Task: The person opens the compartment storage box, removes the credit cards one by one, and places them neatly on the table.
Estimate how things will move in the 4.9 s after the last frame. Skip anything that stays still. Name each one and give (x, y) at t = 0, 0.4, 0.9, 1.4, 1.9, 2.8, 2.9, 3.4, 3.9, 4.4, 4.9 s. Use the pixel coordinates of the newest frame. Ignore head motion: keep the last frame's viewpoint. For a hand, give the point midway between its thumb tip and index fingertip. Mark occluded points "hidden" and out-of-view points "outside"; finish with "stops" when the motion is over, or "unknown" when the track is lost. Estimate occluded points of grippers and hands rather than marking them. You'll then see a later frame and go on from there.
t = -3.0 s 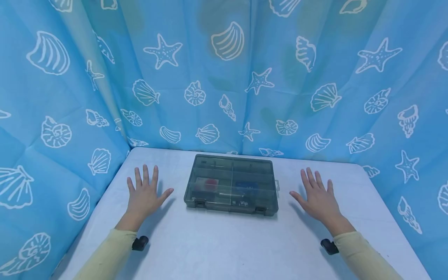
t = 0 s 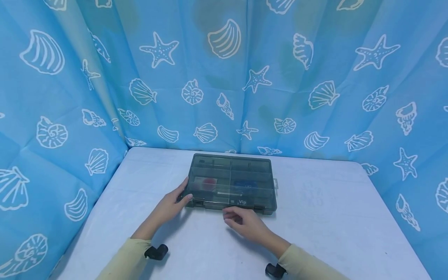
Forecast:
right hand: (227, 212) (218, 212) (209, 209) (203, 207) (202, 205) (202, 204) (201, 205) (202, 206) (215, 207) (229, 208) (242, 209)

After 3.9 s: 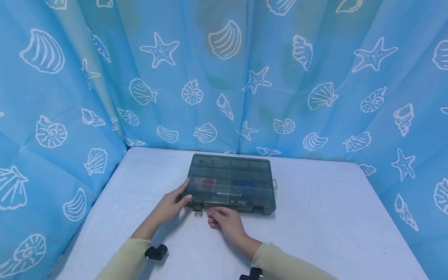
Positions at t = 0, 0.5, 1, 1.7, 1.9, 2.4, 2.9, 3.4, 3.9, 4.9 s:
right hand: (214, 207) (228, 208) (241, 209) (253, 209) (256, 207) (257, 208) (257, 212) (258, 212) (273, 212) (270, 198)

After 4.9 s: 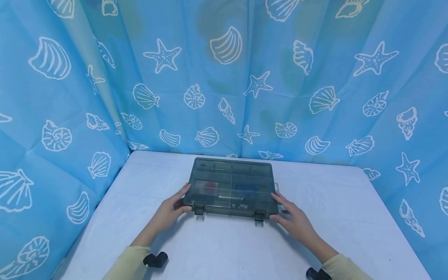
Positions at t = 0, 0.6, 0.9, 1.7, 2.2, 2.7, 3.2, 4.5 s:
translucent gray-green compartment storage box: (232, 187) (231, 188) (231, 192) (228, 210) (225, 222) (224, 223) (224, 220) (224, 210)
left hand: (196, 193) (196, 194) (194, 194) (187, 186) (181, 184) (178, 178) (179, 171) (185, 152)
right hand: (272, 202) (274, 202) (275, 201) (279, 194) (280, 192) (282, 187) (282, 179) (280, 157)

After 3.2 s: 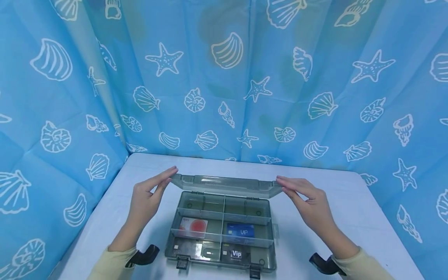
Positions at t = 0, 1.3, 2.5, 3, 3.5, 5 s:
translucent gray-green compartment storage box: (223, 223) (223, 213) (222, 212) (221, 214) stops
left hand: (179, 173) (184, 154) (188, 174) (188, 181) (188, 183) (184, 192)
right hand: (281, 183) (279, 161) (271, 180) (268, 185) (267, 189) (269, 199)

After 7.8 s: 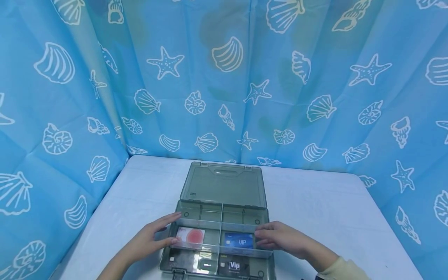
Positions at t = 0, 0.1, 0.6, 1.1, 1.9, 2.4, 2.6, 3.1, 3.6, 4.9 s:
blue VIP card: (239, 241) (239, 241) (238, 241) (235, 241) (235, 241) (234, 239) (233, 237) (231, 237) (231, 237) (235, 236)
right hand: (258, 229) (257, 229) (253, 230) (251, 231) (252, 228) (251, 225) (250, 223) (244, 221) (239, 226) (245, 226)

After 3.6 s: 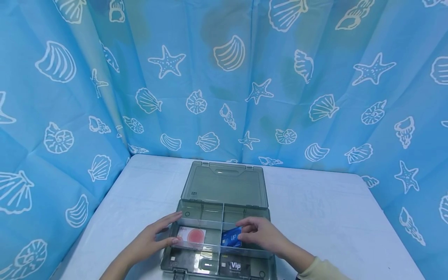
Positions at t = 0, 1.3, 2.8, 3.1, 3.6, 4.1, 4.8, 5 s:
blue VIP card: (232, 237) (237, 236) (265, 227) (275, 225) (288, 223) (295, 221) (291, 222) (291, 222)
right hand: (240, 226) (246, 226) (274, 217) (285, 215) (298, 213) (304, 212) (299, 215) (298, 215)

